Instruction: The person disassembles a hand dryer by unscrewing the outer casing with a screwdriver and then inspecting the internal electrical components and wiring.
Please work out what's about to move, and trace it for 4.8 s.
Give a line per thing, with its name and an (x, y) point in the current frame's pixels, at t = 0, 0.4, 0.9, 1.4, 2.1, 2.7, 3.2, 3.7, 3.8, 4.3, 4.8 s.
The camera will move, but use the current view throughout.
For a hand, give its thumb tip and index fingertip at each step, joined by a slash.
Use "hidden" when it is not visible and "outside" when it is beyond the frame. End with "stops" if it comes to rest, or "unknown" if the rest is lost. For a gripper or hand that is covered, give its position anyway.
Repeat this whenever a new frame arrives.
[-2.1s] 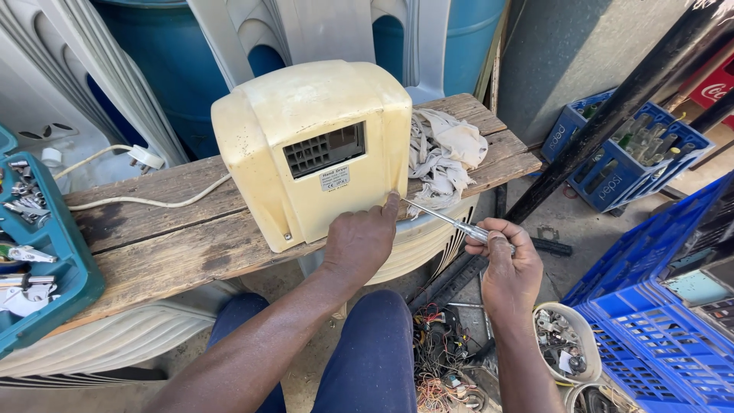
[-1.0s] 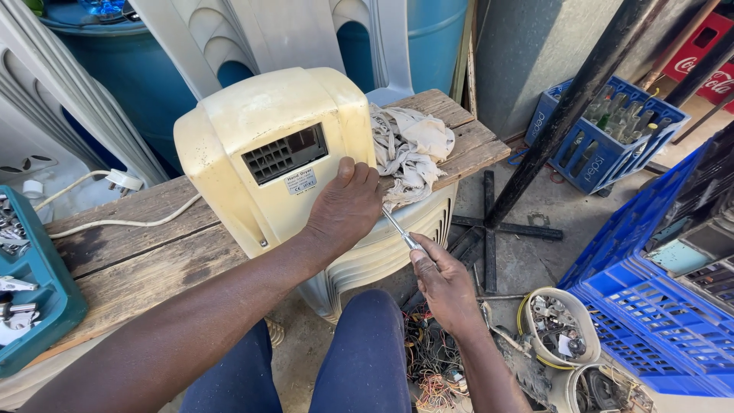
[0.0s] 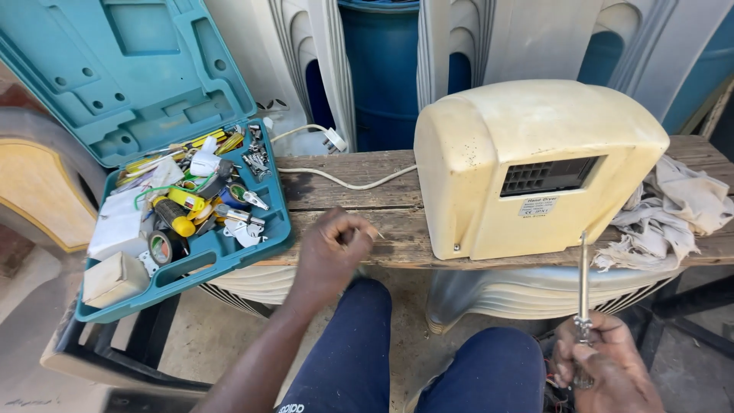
clear-handled screwdriver: (583, 319) (507, 310) (639, 288) (411, 210) (282, 174) (302, 160) (275, 155) (259, 154) (287, 136) (623, 156) (555, 286)
small metal screw: (380, 235) (382, 238) (385, 240) (388, 243) (279, 199) (295, 185) (272, 175) hidden hidden hidden hidden
left hand: (369, 231)/(372, 236) (483, 298)/(491, 308) (440, 284)/(449, 284) (377, 242)/(387, 237) (398, 241)/(400, 232) (420, 247)/(424, 252) (433, 295)/(432, 293) unknown
right hand: (573, 349)/(585, 320) (486, 312)/(486, 303) (589, 296)/(588, 288) (394, 241)/(394, 234) (282, 202)/(281, 195) (295, 187)/(298, 182) (277, 176)/(274, 162) (271, 165)/(269, 158) (286, 159)/(295, 154) (586, 225)/(596, 200) (582, 318)/(583, 281)

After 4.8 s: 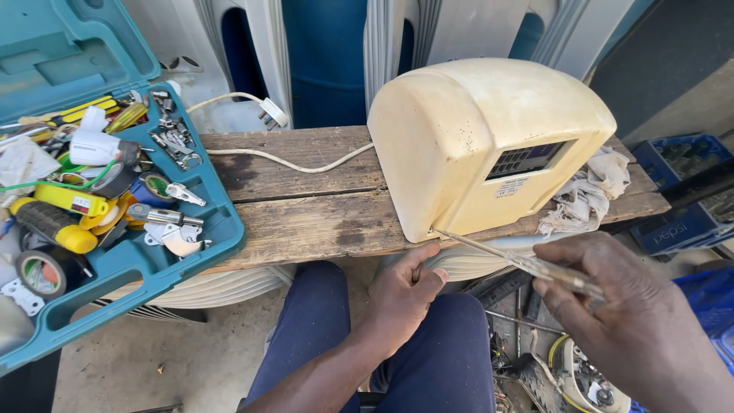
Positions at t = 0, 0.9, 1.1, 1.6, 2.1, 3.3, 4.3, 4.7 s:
clear-handled screwdriver: (518, 262) (477, 214) (476, 210) (468, 207) (466, 205) (463, 208) (492, 282) (498, 255)
left hand: (442, 273)/(435, 243) (444, 284)/(428, 238) (445, 287)/(429, 238) (444, 288)/(428, 239) (443, 287)/(428, 238) (432, 278)/(429, 241) (441, 286)/(424, 240) (444, 286)/(423, 237)
right hand: (545, 289)/(541, 254) (490, 210)/(499, 161) (491, 205)/(502, 158) (481, 199)/(478, 152) (489, 193)/(485, 147) (487, 202)/(464, 160) (519, 301)/(506, 279) (513, 270)/(521, 265)

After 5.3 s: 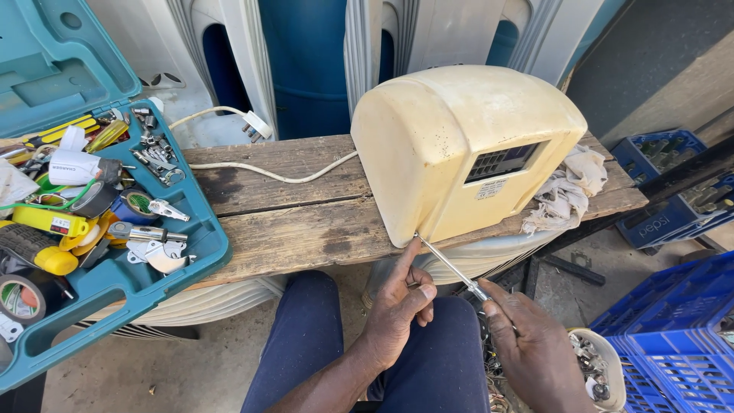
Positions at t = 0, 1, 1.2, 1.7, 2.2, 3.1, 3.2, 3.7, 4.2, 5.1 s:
clear-handled screwdriver: (469, 285) (446, 292) (448, 295) (450, 294) (489, 277) (475, 206) (471, 202) (457, 199) stops
left hand: (426, 284)/(412, 242) (415, 265)/(419, 241) (413, 240)/(418, 235) (413, 237)/(409, 252) (422, 234)/(421, 238) (415, 237)/(399, 235) (415, 236)/(399, 235) (416, 235)/(400, 234) (418, 235)/(403, 235) (423, 237)/(404, 236)
right hand: (489, 311)/(483, 283) (461, 312)/(447, 292) (463, 311)/(446, 294) (464, 313)/(450, 289) (496, 293)/(504, 282) (480, 198)/(502, 150) (476, 197)/(497, 148) (462, 188)/(469, 144) (469, 180)/(451, 148) (483, 185)/(470, 156)

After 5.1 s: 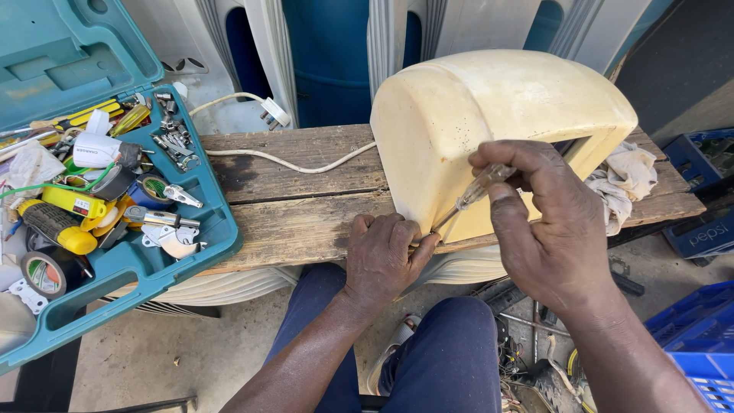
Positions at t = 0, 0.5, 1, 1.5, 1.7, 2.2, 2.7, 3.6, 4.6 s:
clear-handled screwdriver: (468, 198) (525, 260) (483, 295) (470, 295) (468, 300) (466, 297) (474, 295) (522, 249) (493, 222)
left hand: (436, 235)/(415, 233) (434, 240)/(425, 235) (433, 233)/(440, 226) (439, 237)/(432, 241) (437, 241)/(437, 232) (436, 241)/(438, 229) (428, 241)/(417, 237) (430, 239)/(413, 237) (423, 273)/(428, 246)
right hand: (500, 185)/(487, 152) (549, 277)/(586, 278) (490, 318)/(485, 294) (474, 316)/(466, 279) (478, 316)/(464, 280) (475, 315)/(463, 281) (479, 310)/(474, 296) (543, 264)/(575, 242) (506, 215)/(537, 165)

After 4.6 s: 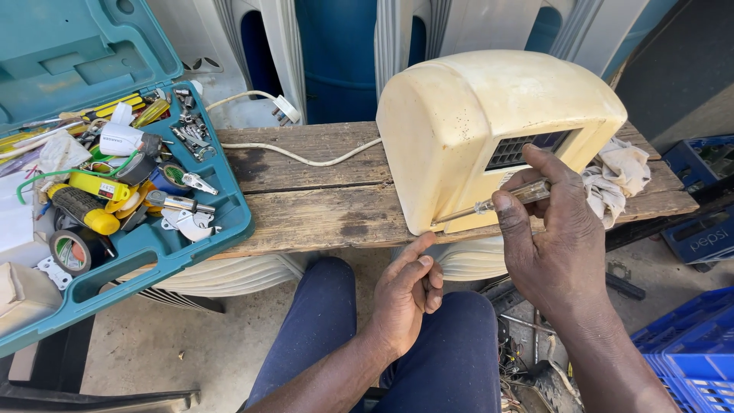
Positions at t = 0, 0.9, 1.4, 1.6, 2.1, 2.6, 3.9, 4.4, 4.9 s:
clear-handled screwdriver: (491, 204) (475, 194) (458, 187) (466, 183) (469, 175) (471, 174) hidden hidden hidden
left hand: (425, 259)/(430, 235) (444, 271)/(432, 233) (450, 272)/(436, 231) (450, 272)/(439, 231) (453, 283)/(436, 228) (437, 273)/(438, 227) (447, 198)/(448, 201) (236, 145)/(237, 141) (233, 126)/(240, 125)
right hand: (503, 196)/(531, 151) (480, 172)/(506, 130) (465, 168)/(477, 129) (486, 168)/(482, 127) (483, 157)/(496, 112) (494, 164)/(495, 124) unknown

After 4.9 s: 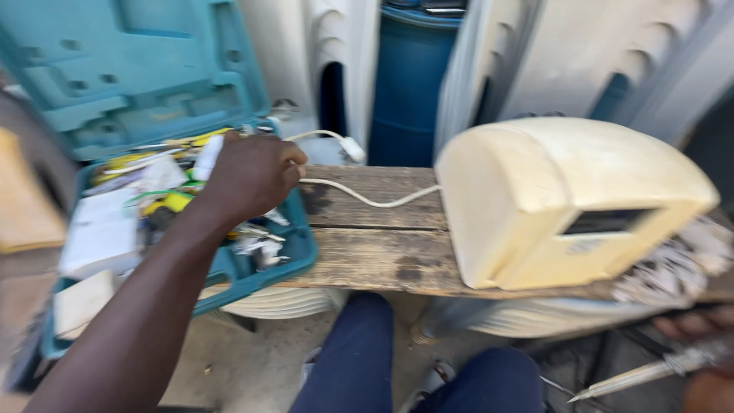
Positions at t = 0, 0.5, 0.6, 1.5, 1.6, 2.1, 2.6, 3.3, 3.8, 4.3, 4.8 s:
clear-handled screwdriver: hidden (649, 329) (641, 328) (648, 240) (655, 241) (648, 247) (677, 247) (652, 270) (658, 273) (668, 279) (700, 267)
cream hand dryer casing: (564, 203) (551, 203) (551, 206) (553, 196) (547, 198) (534, 204) (548, 194) (542, 188) (544, 188) (547, 187) (539, 170)
left hand: (296, 170)/(301, 169) (517, 256)/(477, 138) (522, 238)/(477, 134) (491, 180)/(488, 112) (471, 162)/(462, 108) (461, 138)/(467, 163) (473, 123)/(477, 145) (473, 125)/(478, 144) (471, 126)/(471, 139) (473, 124)/(476, 136) (473, 124)/(482, 137)

